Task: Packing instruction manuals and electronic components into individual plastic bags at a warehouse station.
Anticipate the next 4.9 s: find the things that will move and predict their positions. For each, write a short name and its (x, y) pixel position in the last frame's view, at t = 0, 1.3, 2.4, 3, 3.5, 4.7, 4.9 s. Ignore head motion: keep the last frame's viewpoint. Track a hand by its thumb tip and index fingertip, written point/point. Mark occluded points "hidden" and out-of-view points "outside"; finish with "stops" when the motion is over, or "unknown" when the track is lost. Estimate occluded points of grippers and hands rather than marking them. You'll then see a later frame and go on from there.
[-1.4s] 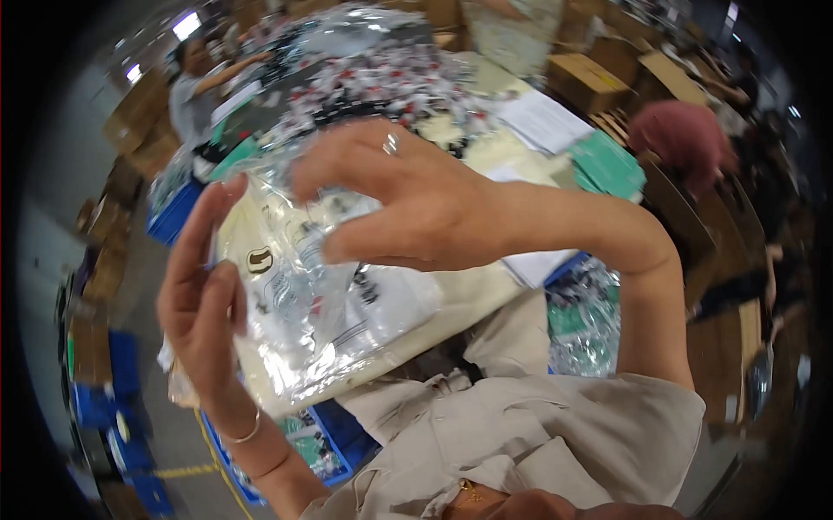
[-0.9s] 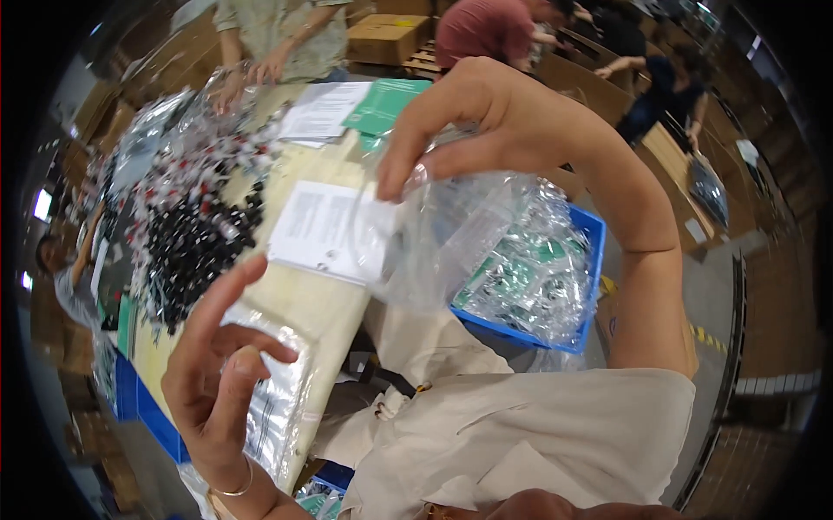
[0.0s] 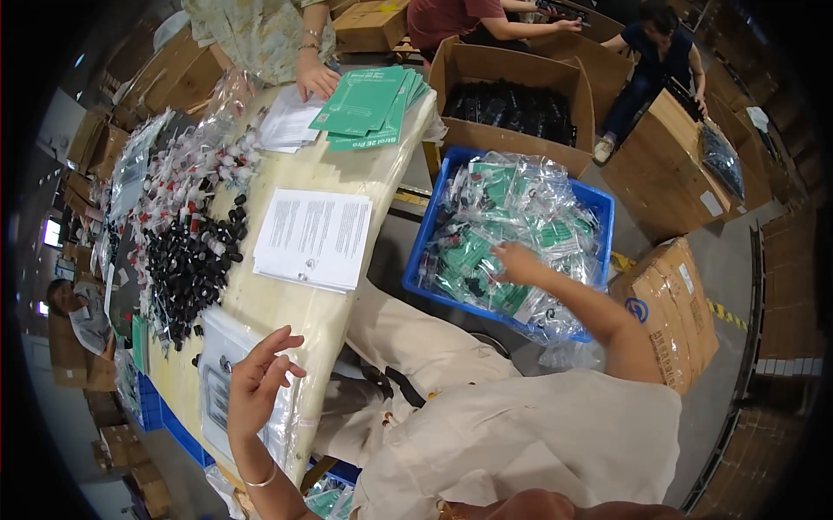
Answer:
clear bag packed with green manual and parts: hidden hidden (574, 280) (565, 295) (557, 301) (554, 301) (557, 293)
left hand: (284, 362)/(288, 329) (311, 335)/(315, 304) (314, 335)/(318, 308) (314, 347)/(317, 318) (309, 360)/(309, 334) (314, 367)/(312, 339) (320, 369)/(319, 340)
right hand: (501, 282)/(494, 253) (516, 218)/(511, 214) (551, 278)/(552, 277) (542, 318)/(543, 318) (552, 313)/(553, 305) (545, 337)/(537, 331) (541, 328)/(537, 321)

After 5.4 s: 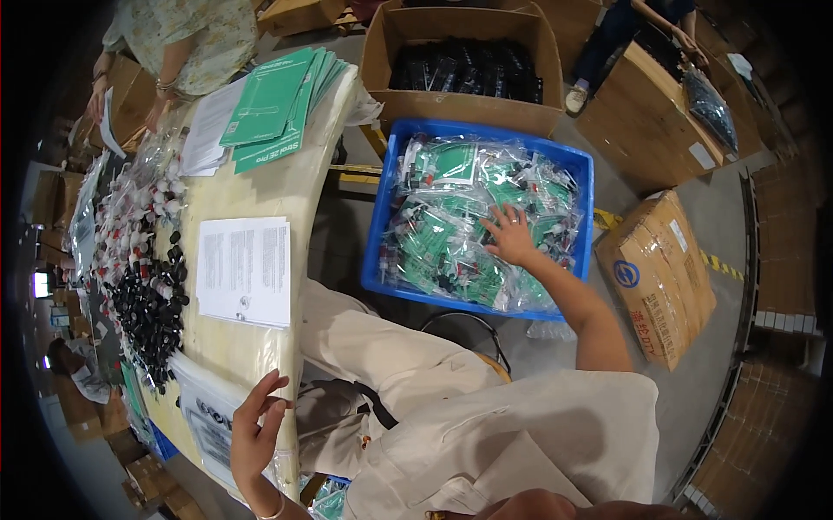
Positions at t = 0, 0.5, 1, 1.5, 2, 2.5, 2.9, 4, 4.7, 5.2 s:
clear bag packed with green manual and parts: (540, 253) (540, 253) (538, 259) (546, 254) (556, 260) (542, 228) (540, 255) (551, 234) stops
clear bag packed with green manual and parts: (476, 278) (476, 278) (476, 278) (476, 278) (476, 278) (476, 278) (476, 278) (476, 278) (475, 287) (458, 290)
left hand: (280, 404)/(274, 372) (269, 437)/(260, 407) (258, 437)/(247, 410) (266, 423)/(257, 395) (265, 427)/(255, 401) (264, 424)/(254, 395) (263, 423)/(253, 393) (274, 430)/(264, 399) (280, 442)/(267, 414) (281, 445)/(268, 419)
right hand: (489, 246)/(489, 220) (506, 240)/(513, 219) (517, 291)/(533, 274) (534, 270)/(542, 267) (567, 239)/(562, 234) (565, 191)/(561, 189) (532, 204)/(529, 200) (515, 262)/(520, 247) (483, 261)/(485, 236) (465, 251)/(469, 238)

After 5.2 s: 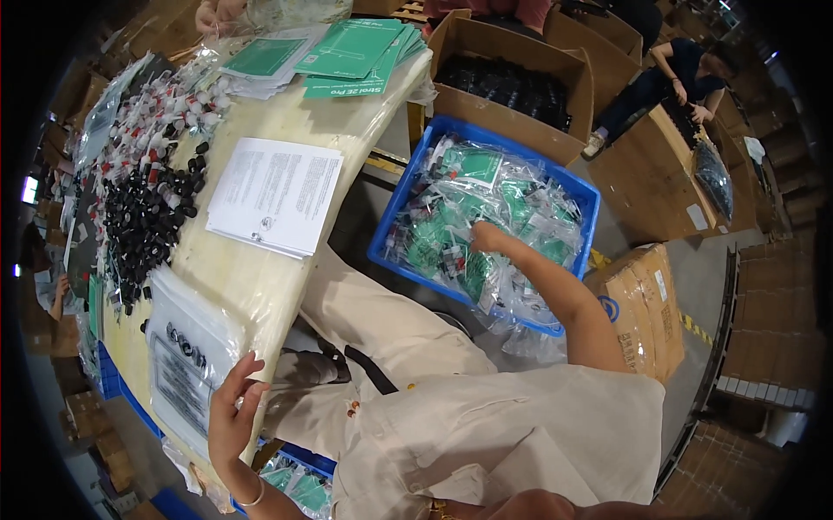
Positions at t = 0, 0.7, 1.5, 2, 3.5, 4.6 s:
clear bag packed with green manual and parts: (549, 250) (539, 277) (552, 262) (545, 266) (539, 276) hidden
clear bag packed with green manual and parts: (479, 266) (467, 238) (467, 238) (467, 238) (467, 238) hidden
left hand: (258, 388)/(251, 355) (251, 386)/(243, 355) (260, 383)/(255, 351) (258, 382)/(253, 350) (264, 379)/(257, 345) (251, 333)/(244, 314)
right hand: (471, 251)/(476, 240) (533, 260)/(521, 242) (537, 276)/(540, 259) (516, 295)/(535, 256) (532, 234)/(527, 217) (521, 223)/(528, 204)

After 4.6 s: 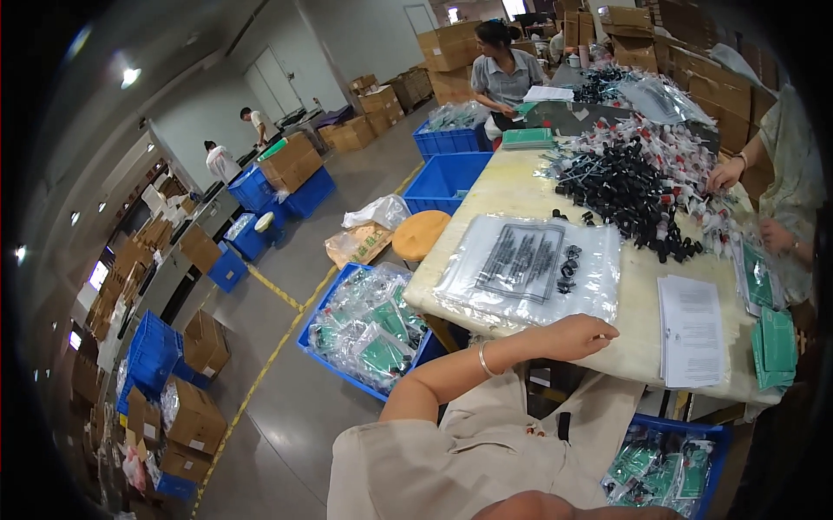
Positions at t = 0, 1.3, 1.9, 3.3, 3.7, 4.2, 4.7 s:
clear plastic bag with black print: (534, 266) (540, 271) (580, 269) stops
left hand: (605, 344)/(614, 334) (602, 297)/(584, 272) (583, 282)/(580, 279) (594, 300)/(590, 282) stops
right hand: outside (653, 425)/(645, 421) (593, 287)/(609, 256) (593, 291)/(601, 297) stops

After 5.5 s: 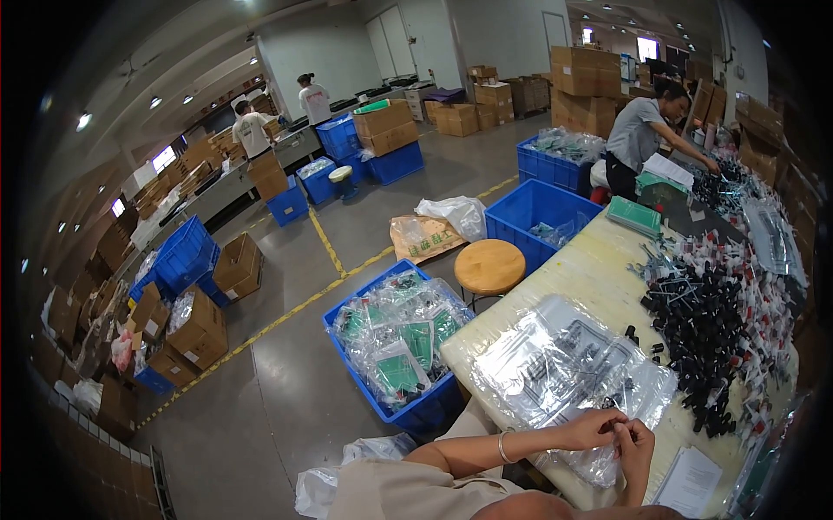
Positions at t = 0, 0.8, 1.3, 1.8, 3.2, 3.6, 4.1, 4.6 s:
left hand: (614, 437)/(624, 424) (617, 427)/(616, 430) (618, 420)/(615, 429) (615, 428)/(617, 431) (615, 428)/(615, 432) (616, 429)/(615, 432) stops

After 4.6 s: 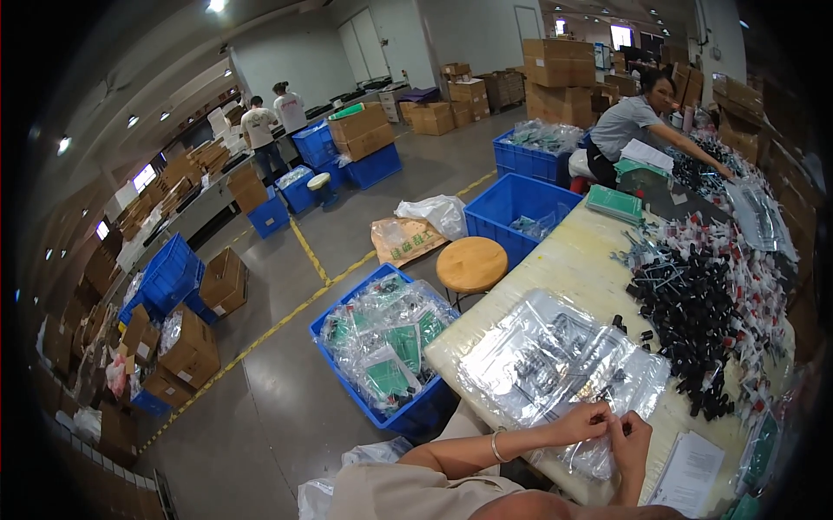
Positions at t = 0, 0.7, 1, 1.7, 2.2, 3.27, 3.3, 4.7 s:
left hand: (608, 426)/(605, 426) (599, 427)/(604, 424) (600, 427)/(604, 427) (602, 427)/(601, 428) (600, 426)/(598, 427) (591, 400)/(610, 382) (588, 398)/(607, 379) (568, 399)/(607, 378)
right hand: (613, 419)/(616, 433) (609, 422)/(610, 429) (611, 422)/(612, 429) (608, 424)/(611, 429) (605, 422)/(609, 429) (612, 425)/(611, 436) (614, 429)/(615, 439) (578, 436)/(605, 398)

